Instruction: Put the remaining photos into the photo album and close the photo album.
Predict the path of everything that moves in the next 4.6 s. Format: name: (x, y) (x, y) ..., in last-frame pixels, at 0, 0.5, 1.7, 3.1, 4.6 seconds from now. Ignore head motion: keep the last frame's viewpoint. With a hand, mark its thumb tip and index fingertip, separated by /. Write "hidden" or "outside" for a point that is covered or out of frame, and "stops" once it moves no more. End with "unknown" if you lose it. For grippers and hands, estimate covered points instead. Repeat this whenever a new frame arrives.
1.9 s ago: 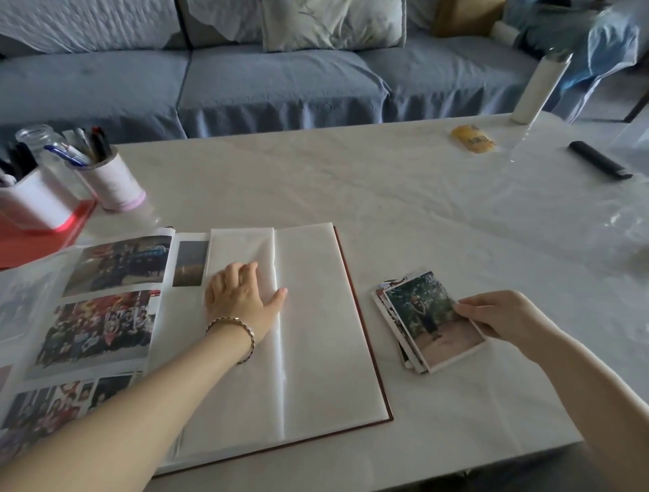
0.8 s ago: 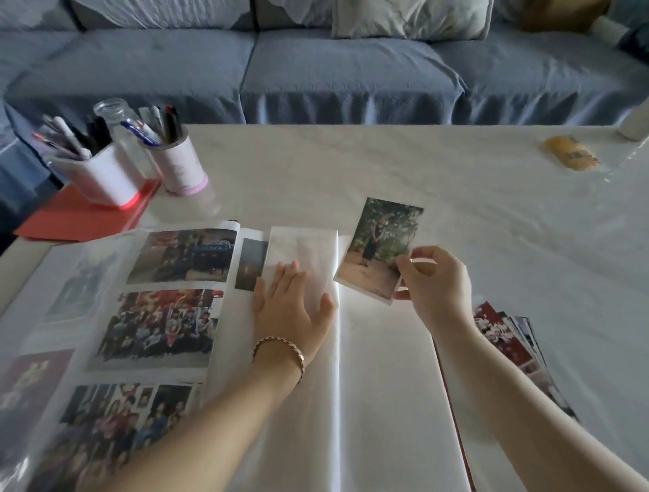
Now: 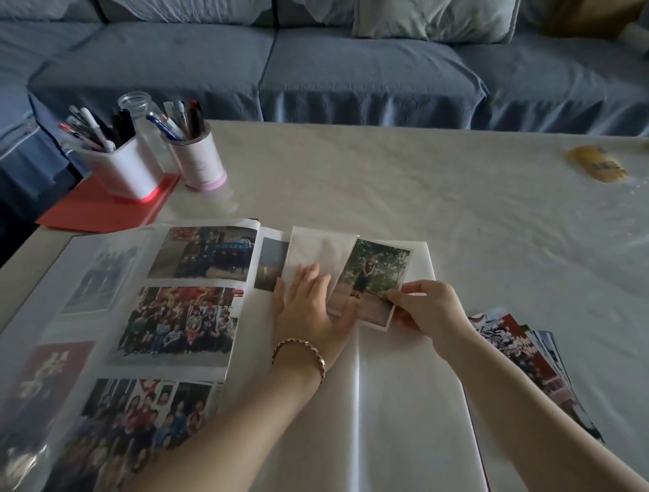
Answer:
portrait photo of person under trees: (369, 282) (374, 282) (348, 272) (322, 277) (328, 276)
group photo with red backdrop: (522, 357) (522, 357) (522, 357) (522, 357) (514, 371)
left hand: (357, 298)/(329, 264) (344, 297)/(335, 262) (321, 311)/(279, 259) (307, 323)/(291, 272) (319, 329)/(299, 311)
right hand: (383, 291)/(393, 294) (385, 298)/(395, 298) (372, 275)/(359, 272) (351, 275)/(356, 285) (497, 372)/(529, 334)

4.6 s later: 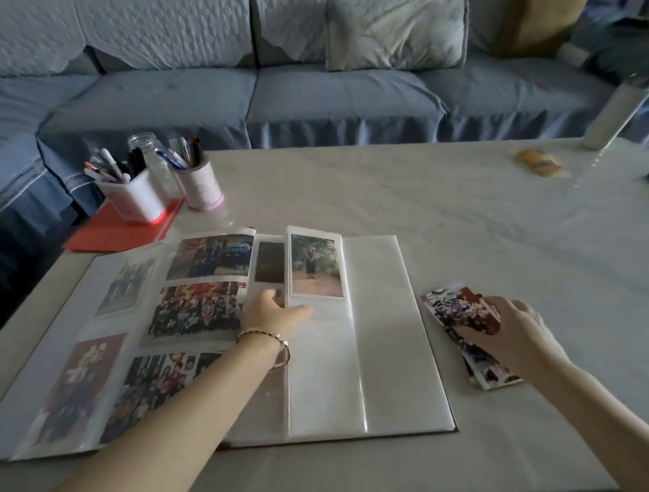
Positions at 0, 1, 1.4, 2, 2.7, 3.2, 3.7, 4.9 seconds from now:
group photo with red backdrop: (469, 327) (418, 300) (387, 307) (360, 317) (318, 317) (300, 316) (299, 315) (293, 316)
left hand: (310, 308)/(293, 297) (333, 319)/(298, 277) (322, 317)/(300, 279) (326, 328)/(319, 293) (295, 344)/(264, 289) (296, 344)/(268, 289) (296, 344)/(270, 292) (295, 344)/(269, 294)
right hand: (457, 331)/(483, 301) (450, 287)/(444, 281) (413, 285)/(407, 277) (372, 292)/(369, 287) (363, 307)/(360, 299) (331, 301)/(339, 308) (336, 299)/(339, 303) (338, 301)/(338, 307)

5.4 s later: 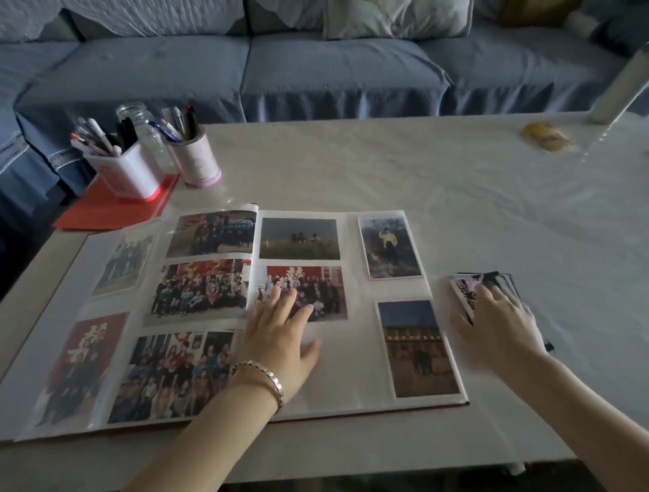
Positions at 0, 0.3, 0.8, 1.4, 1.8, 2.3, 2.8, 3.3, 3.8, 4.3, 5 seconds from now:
group photo with green trees: (487, 294) (501, 306) (502, 305) (383, 331) (428, 345) (429, 334) (416, 357) (386, 368) (344, 366) (309, 369) (305, 370)
left hand: (321, 325)/(314, 286) (337, 326)/(331, 288) (365, 310)/(365, 286) (342, 314)/(316, 282) (314, 328)/(310, 291) (340, 352)/(311, 303) (362, 349)/(331, 301) (326, 344)/(325, 305) (272, 336)/(280, 327) (267, 332)/(279, 325) (265, 334)/(278, 320)
right hand: (454, 310)/(473, 290) (486, 369)/(480, 353) (480, 310)/(472, 313) (393, 318)/(396, 299) (436, 343)/(458, 359) (448, 335)/(456, 342) (433, 363)/(431, 354) (397, 359)/(398, 353) (394, 342)/(388, 335) (357, 343)/(353, 343) (354, 342)/(354, 349)

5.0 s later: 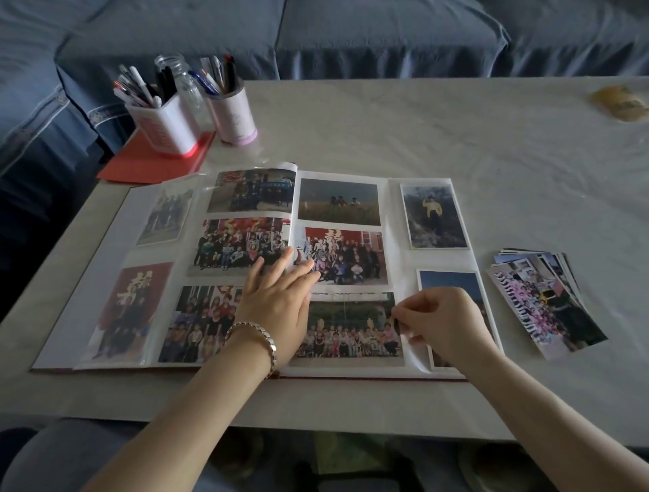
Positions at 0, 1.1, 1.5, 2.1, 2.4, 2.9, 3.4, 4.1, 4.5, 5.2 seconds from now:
group photo with green trees: (347, 329) (316, 318) hidden hidden hidden hidden hidden hidden hidden hidden
group photo of children in pink: (548, 306) (548, 306) (548, 306) (548, 306) (548, 306) (548, 306) (542, 288) (391, 248) (171, 180) (112, 187)
left hand: (302, 293)/(314, 281) (417, 301)/(426, 270) (283, 218)/(289, 216) (120, 307)/(52, 263) (237, 273)/(244, 235) (247, 269)/(230, 236) (384, 276)/(389, 271) (367, 252)/(362, 234) (177, 196)/(178, 213) (116, 202)/(115, 210)
right hand: (392, 309)/(393, 315) (528, 236)/(505, 262) (315, 281)/(329, 210) (214, 301)/(234, 240) (249, 297)/(259, 243) (274, 287)/(264, 262) (507, 310)/(528, 279) (405, 274)/(387, 256) (257, 235)/(275, 189) (219, 244)/(234, 203)

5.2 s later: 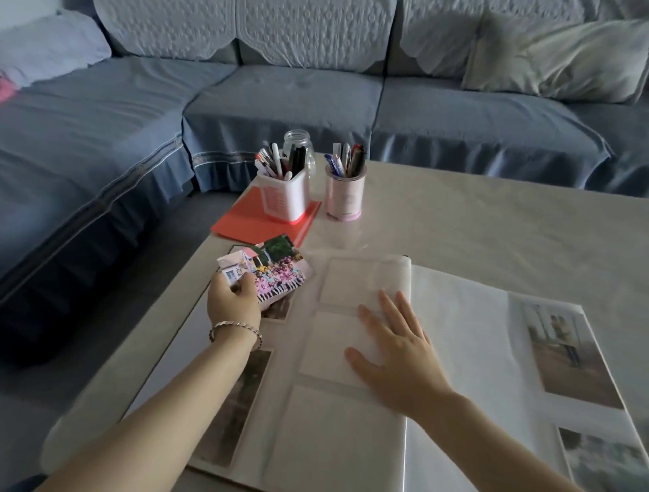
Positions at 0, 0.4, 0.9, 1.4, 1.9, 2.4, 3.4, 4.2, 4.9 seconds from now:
group photo of children in pink: (265, 272) (305, 274) (341, 277) (351, 277) (357, 279) (358, 278) (369, 270) (373, 270) (363, 278)
left hand: (242, 271)/(234, 274) (287, 264)/(287, 267) (312, 252)/(300, 244) (312, 267)/(314, 261) (323, 265)/(321, 267) (335, 268)/(314, 267) (338, 247)/(331, 251) (340, 240)/(334, 246) (321, 258)/(318, 257)
right hand: (353, 351)/(355, 295) (351, 351)/(355, 293) (338, 344)/(382, 281) (344, 339)/(413, 286) (340, 340)/(411, 286) (343, 339)/(411, 285) (365, 354)/(406, 296) (365, 354)/(401, 298) (366, 363)/(404, 305)

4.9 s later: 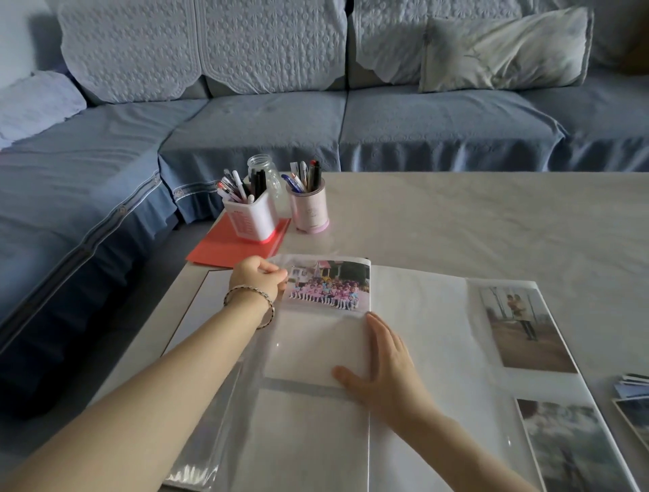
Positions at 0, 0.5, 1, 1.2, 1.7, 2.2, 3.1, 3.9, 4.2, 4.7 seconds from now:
white-bordered family photo: (637, 421) (637, 421) (637, 421) (637, 421) outside (471, 385) (206, 334) (302, 341) (299, 341) (312, 346)
left hand: (284, 272)/(279, 272) (344, 308)/(345, 279) (383, 330)/(349, 293) (446, 378)/(436, 358) (516, 413)/(520, 419) (470, 386)/(453, 369) (175, 347)/(173, 343) (276, 323)/(269, 313) (253, 334)/(255, 319) (267, 335)/(273, 334)
right hand: (331, 365)/(364, 305) (378, 380)/(376, 335) (542, 416)/(527, 381) (630, 436)/(633, 400) outside (522, 426)/(494, 403) (346, 408)/(351, 352) (346, 406)/(351, 351) (345, 405)/(352, 349) (344, 404)/(352, 345)

